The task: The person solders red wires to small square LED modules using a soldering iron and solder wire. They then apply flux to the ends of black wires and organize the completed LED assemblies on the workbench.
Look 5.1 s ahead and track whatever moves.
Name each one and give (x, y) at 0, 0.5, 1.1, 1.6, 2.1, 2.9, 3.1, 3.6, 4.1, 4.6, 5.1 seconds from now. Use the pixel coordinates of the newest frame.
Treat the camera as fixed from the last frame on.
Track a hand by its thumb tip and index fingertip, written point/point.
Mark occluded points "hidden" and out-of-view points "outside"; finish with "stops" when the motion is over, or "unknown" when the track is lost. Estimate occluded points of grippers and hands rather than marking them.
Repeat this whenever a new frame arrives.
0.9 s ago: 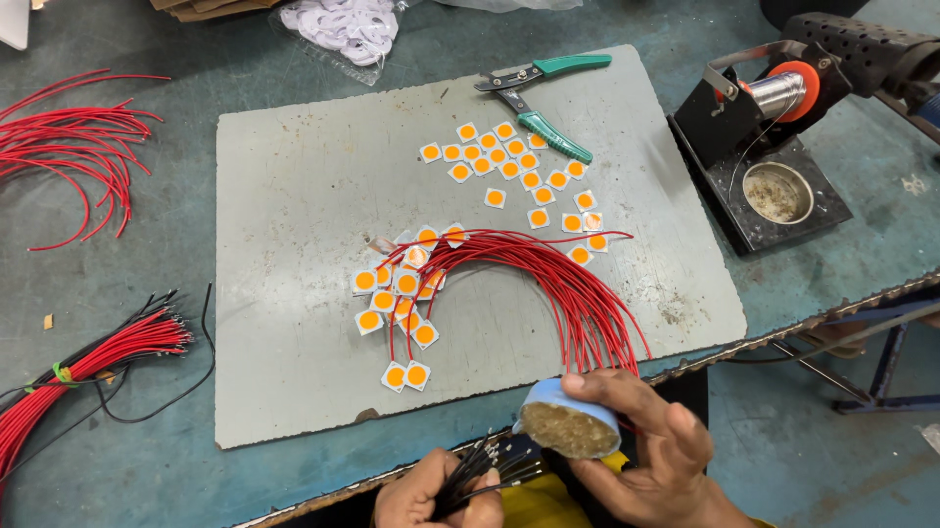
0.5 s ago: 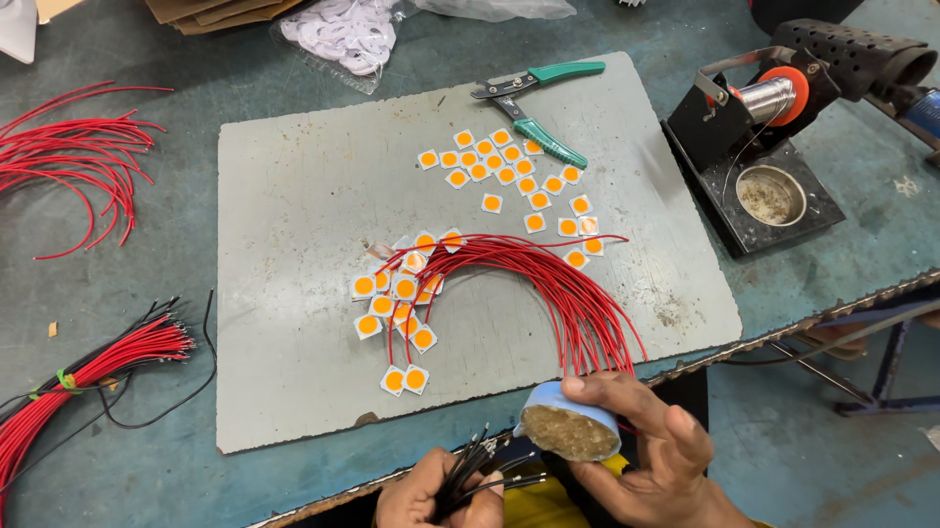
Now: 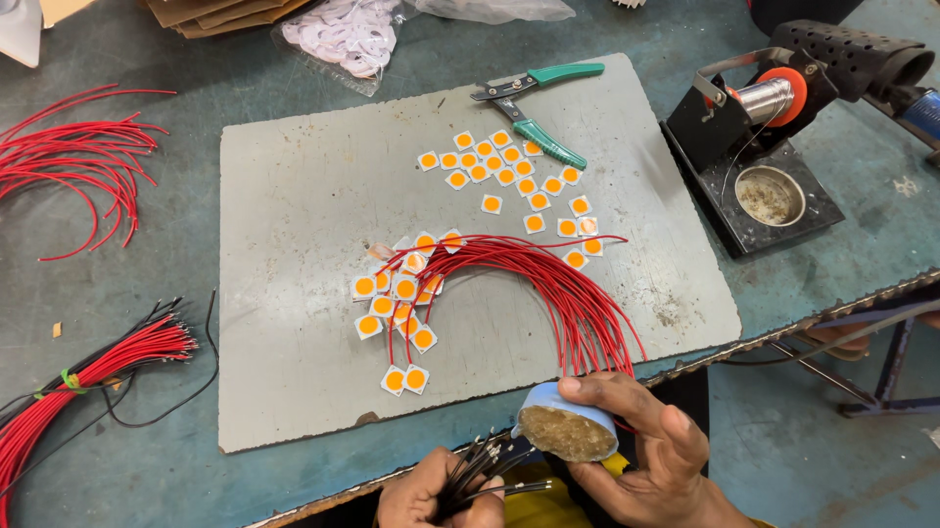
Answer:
blue flux tub: (566, 422) (562, 429) (564, 426) (562, 427) (574, 420) (565, 419) (562, 419) (557, 421) (567, 414) (731, 245) (693, 246)
bunch of black wires: (473, 472) (469, 468) (468, 468) (468, 470) (471, 472) (493, 485) (492, 484) (495, 502) (461, 492) (359, 463) (207, 419)
left hand: (488, 487)/(473, 488) (487, 480)/(481, 484) (487, 479)/(480, 483) (488, 475)/(476, 485) (495, 475)/(482, 468) (494, 497)/(498, 479) (489, 515)/(496, 510) (482, 493)/(482, 470) (459, 519)/(470, 501) (250, 420)/(240, 409) (334, 380)/(322, 388)
right hand: (560, 452)/(672, 408) (555, 455)/(667, 414) (558, 453)/(669, 411) (556, 452)/(664, 412) (564, 450)/(679, 400) (560, 451)/(673, 404) (558, 452)/(667, 404) (550, 458)/(650, 408) (557, 453)/(668, 403) (705, 282)/(859, 208) (654, 251)/(672, 220)

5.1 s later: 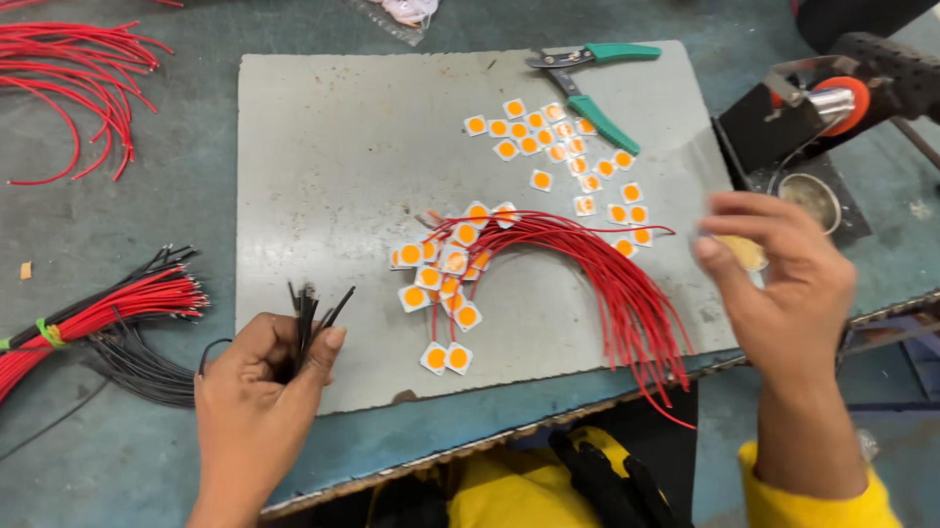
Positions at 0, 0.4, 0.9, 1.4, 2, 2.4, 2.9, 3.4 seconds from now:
bunch of black wires: (198, 384) (245, 399) (253, 395) (277, 388) (294, 396) stops
LED module with red wire: (435, 358) (435, 358) (435, 358) (435, 358) (439, 374) (438, 381) (447, 389) (432, 391)
left hand: (328, 350)/(314, 359) (401, 410)/(388, 382) (407, 408)/(390, 392) (423, 415)/(423, 378) (404, 447)/(401, 420) (424, 439)/(404, 443) (418, 426)/(406, 434) (380, 441)/(369, 432)
right hand: (678, 246)/(702, 217) (482, 300)/(451, 224) (475, 363)/(466, 336) (478, 371)/(467, 346) (460, 386)/(457, 365) (461, 403)/(458, 379) (867, 319)/(858, 303) outside

